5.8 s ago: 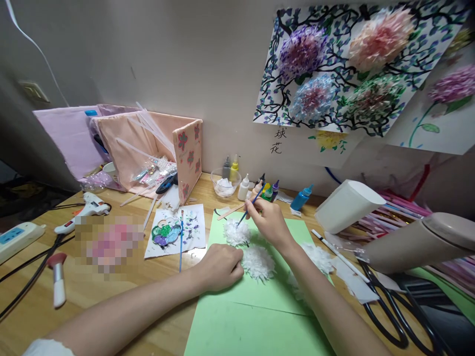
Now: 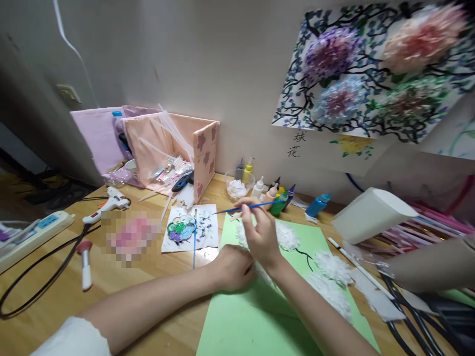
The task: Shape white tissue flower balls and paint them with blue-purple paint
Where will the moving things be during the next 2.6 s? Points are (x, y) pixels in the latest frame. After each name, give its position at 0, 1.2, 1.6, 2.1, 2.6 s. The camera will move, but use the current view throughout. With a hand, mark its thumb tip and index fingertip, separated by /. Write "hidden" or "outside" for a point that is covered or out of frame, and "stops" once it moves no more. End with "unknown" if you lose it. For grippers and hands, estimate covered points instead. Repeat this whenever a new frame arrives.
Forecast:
thin blue paintbrush: (245, 208) (285, 230) (287, 232) (284, 233) (282, 232)
right hand: (245, 209)/(234, 213) (280, 234)/(272, 232) stops

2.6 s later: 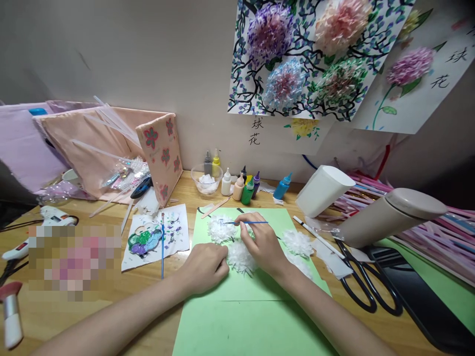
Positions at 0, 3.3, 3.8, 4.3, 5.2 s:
thin blue paintbrush: (246, 222) (155, 229) (244, 184) (231, 194) (230, 197)
right hand: (243, 225)/(234, 225) (148, 232)/(143, 237) (240, 185)/(237, 190) (229, 193)/(227, 200) (230, 194)/(228, 202)

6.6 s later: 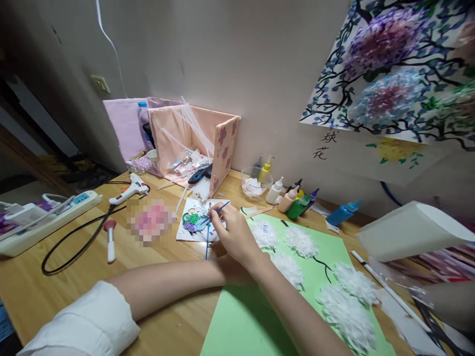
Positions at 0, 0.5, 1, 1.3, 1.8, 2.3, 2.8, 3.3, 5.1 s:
thin blue paintbrush: (215, 213) (202, 212) (251, 197) (296, 194) (282, 200) (279, 203) (281, 200) (283, 201) (212, 215)
right hand: (214, 213)/(210, 219) (202, 213)/(200, 218) (248, 196)/(241, 203) (297, 191)/(289, 200) (281, 198)/(278, 206) (278, 199)/(277, 208) (281, 199)/(279, 208) (282, 198)/(279, 207) (211, 215)/(207, 218)

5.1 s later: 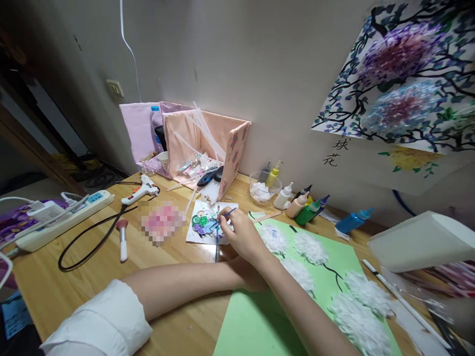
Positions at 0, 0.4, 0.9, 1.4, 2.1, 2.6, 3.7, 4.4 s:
thin blue paintbrush: (223, 218) (222, 217) (223, 214) (252, 202) (305, 208) (303, 209) (299, 211) (305, 210)
right hand: (223, 217)/(218, 221) (223, 216)/(219, 219) (222, 215)/(219, 218) (252, 203)/(245, 205) (307, 206)/(299, 212) stops

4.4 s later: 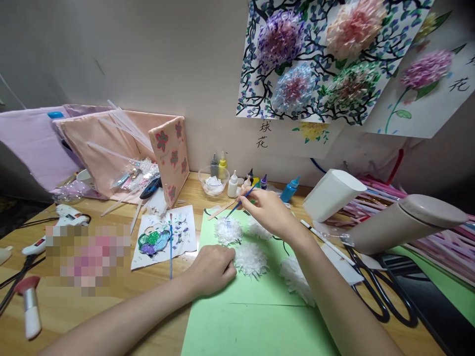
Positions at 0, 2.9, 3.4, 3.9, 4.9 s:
thin blue paintbrush: (242, 199) (164, 230) (252, 196) (242, 202) (209, 235)
right hand: (241, 197)/(238, 205) (164, 229)/(162, 236) (253, 191)/(247, 202) (241, 202)/(239, 210) (210, 232)/(203, 237)

